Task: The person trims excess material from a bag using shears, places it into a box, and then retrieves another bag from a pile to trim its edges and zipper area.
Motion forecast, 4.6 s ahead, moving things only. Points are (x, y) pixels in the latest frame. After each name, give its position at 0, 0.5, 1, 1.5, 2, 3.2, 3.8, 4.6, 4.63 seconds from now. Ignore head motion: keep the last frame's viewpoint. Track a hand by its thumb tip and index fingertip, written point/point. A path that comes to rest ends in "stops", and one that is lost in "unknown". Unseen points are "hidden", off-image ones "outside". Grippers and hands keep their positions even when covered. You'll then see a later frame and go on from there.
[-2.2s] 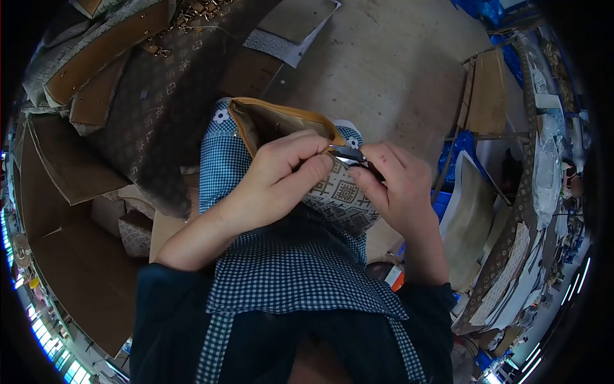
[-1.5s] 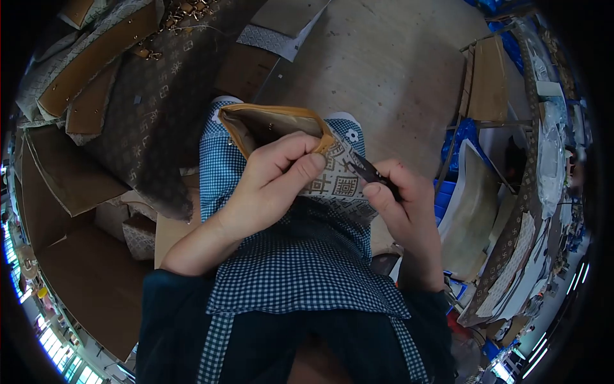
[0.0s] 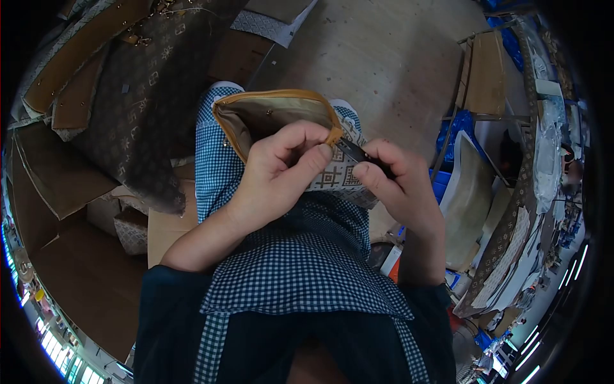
patterned beige bag with tan trim: (293, 139) (288, 135) (283, 136) (282, 138) (277, 141) (298, 137) (290, 135) stops
small black thread shears: (365, 157) (362, 154) (365, 157) (370, 160) (375, 167) (411, 177) stops
left hand: (329, 152)/(336, 144) (327, 150)/(333, 144) (330, 153)/(336, 147) (335, 163)/(339, 152) (338, 170)/(340, 161) (376, 184)/(370, 170) (375, 183)/(367, 172) (370, 159)/(379, 144) (370, 159)/(379, 144)
right hand: (354, 169)/(360, 169) (350, 167)/(358, 165) (354, 169)/(357, 159) (364, 173)/(368, 169) (366, 180)/(371, 172) (407, 187)/(414, 191) stops

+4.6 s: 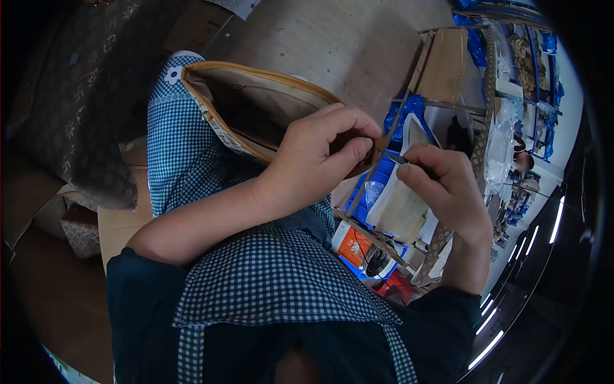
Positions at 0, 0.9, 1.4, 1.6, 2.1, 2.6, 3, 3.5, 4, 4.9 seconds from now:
small black thread shears: (405, 162) (405, 141) (405, 141) (406, 138) (402, 136) (403, 137) (399, 139) (399, 140) (406, 139) (398, 126)
left hand: (367, 146)/(375, 132) (363, 128)/(359, 128) (368, 132)/(367, 132) (365, 129)/(364, 128) (366, 129)/(366, 127) (366, 131)/(364, 129) (369, 147)/(364, 145) (365, 141)/(367, 130) (372, 128)/(379, 120) (368, 124)/(368, 122)
right hand: (402, 172)/(406, 176) (409, 145)/(423, 153) (412, 142)/(429, 156) (413, 140)/(431, 155) (410, 135)/(431, 155) (413, 137)/(431, 148) (411, 137)/(430, 147) (408, 140)/(425, 149) (416, 139)/(436, 150) (408, 124)/(427, 130)

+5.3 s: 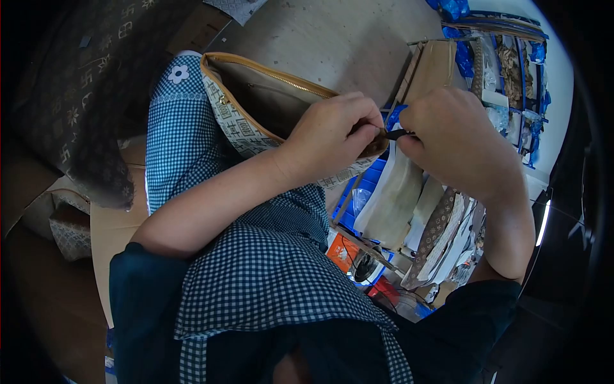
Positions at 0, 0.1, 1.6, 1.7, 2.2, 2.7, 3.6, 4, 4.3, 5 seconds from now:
patterned beige bag with tan trim: (281, 113) (281, 113) (297, 119) (296, 118) (298, 119) (291, 119) (301, 117) (328, 125) (338, 134) (327, 135)
small black thread shears: (400, 133) (401, 134) (400, 135) (397, 133) (394, 137) (395, 131) (432, 110) (373, 148) (369, 147) (365, 145)
left hand: (371, 130)/(372, 128) (369, 130)/(372, 125) (366, 130)/(371, 125) (366, 130)/(368, 124) (365, 130)/(367, 125) (362, 128)/(364, 122) (379, 152)/(364, 132) (355, 141)/(353, 134) (355, 130)/(351, 128) (348, 134)/(345, 129)
right hand: (409, 135)/(420, 139) (410, 134)/(421, 139) (406, 138)/(421, 140) (404, 137)/(416, 140) (399, 141)/(411, 138) (401, 136)/(417, 136) (428, 121)/(431, 123) (364, 158)/(362, 151) (363, 158)/(362, 151) (356, 156)/(359, 147)

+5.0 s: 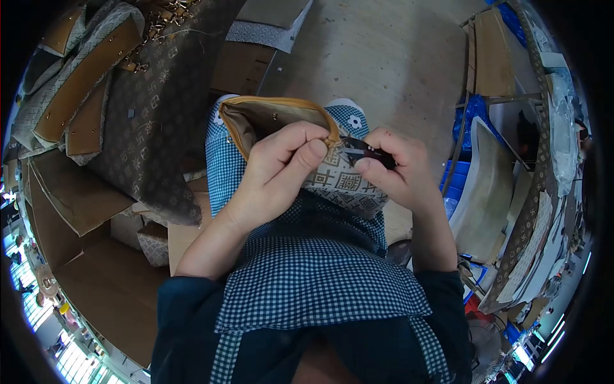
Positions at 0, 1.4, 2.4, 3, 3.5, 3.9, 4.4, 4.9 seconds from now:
patterned beige bag with tan trim: (302, 154) (318, 168) (310, 168) (303, 157) (293, 179) (286, 157) (270, 137) (275, 130)
small black thread shears: (367, 153) (358, 144) (352, 143) (379, 151) (358, 148) (347, 131) (344, 126) (348, 119)
left hand: (321, 148)/(330, 142) (355, 107)/(353, 111) (346, 108)/(347, 109) (257, 119)/(256, 80) (252, 97)/(252, 94) (255, 89)/(252, 79) (331, 208)/(324, 199) (334, 188)/(334, 179)
right hand: (357, 167)/(364, 156) (358, 154)/(362, 155) (351, 152)/(354, 151) (357, 156)/(357, 150) (354, 166)/(358, 138) (333, 140)/(335, 133) (330, 137)/(330, 133) (336, 130)/(334, 127)

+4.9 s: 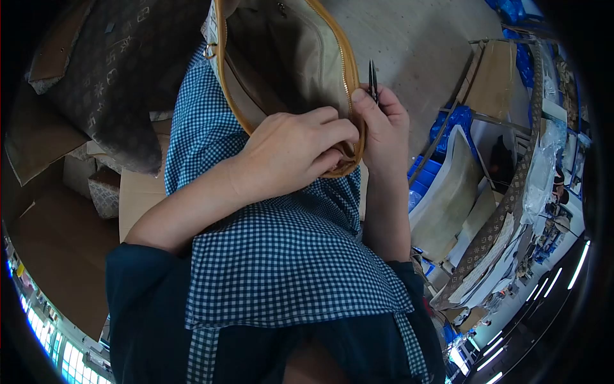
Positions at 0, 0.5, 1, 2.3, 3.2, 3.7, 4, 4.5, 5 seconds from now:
patterned beige bag with tan trim: (286, 72) (290, 71) (294, 73) (298, 69) (300, 71) (298, 69) (295, 66) (291, 72) (284, 83)
small black thread shears: (373, 84) (375, 81) (400, 167) (372, 163) (368, 163) (370, 163) (392, 125) (377, 133) (377, 117)
left hand: (340, 155)/(342, 145) (341, 152)/(339, 149) (348, 140)/(344, 139) (354, 139)/(345, 141) (350, 140)/(346, 139) (349, 138)/(343, 136) (342, 104)/(341, 109) (353, 150)/(340, 148) (324, 192)/(317, 178)
right hand: (357, 91)/(353, 89) (358, 87)/(356, 85) (391, 178)/(395, 157) (382, 172)/(398, 176) (377, 171)/(392, 176) (381, 171)/(395, 175) (386, 123)/(400, 134) (359, 136)/(365, 136) (362, 126)/(352, 123)

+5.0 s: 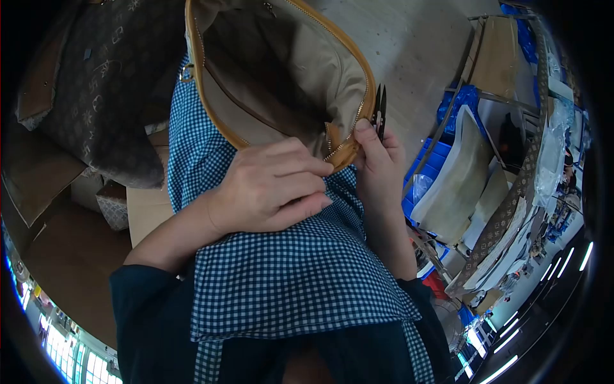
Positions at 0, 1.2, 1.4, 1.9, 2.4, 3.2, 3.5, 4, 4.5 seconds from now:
patterned beige bag with tan trim: (278, 82) (278, 75) (282, 71) (259, 106) (76, 235) (105, 245) (68, 268) stops
small black thread shears: (380, 112) (377, 113) (375, 123) (348, 211) (416, 62) (339, 54) (297, 68) (373, 102) (358, 103)
left hand: (327, 202)/(319, 187) (271, 172)/(288, 154) (269, 167)/(280, 167) (195, 185)/(204, 167) (74, 298)/(74, 292) (109, 226)/(106, 227) (37, 254)/(29, 255) unknown
right hand: (364, 124)/(353, 121) (356, 117)/(349, 109) (358, 124)/(362, 89) (327, 224)/(312, 201) (268, 118)/(256, 99) (295, 62)/(278, 67) (280, 74)/(270, 74) (354, 104)/(346, 107) (342, 101)/(334, 101)

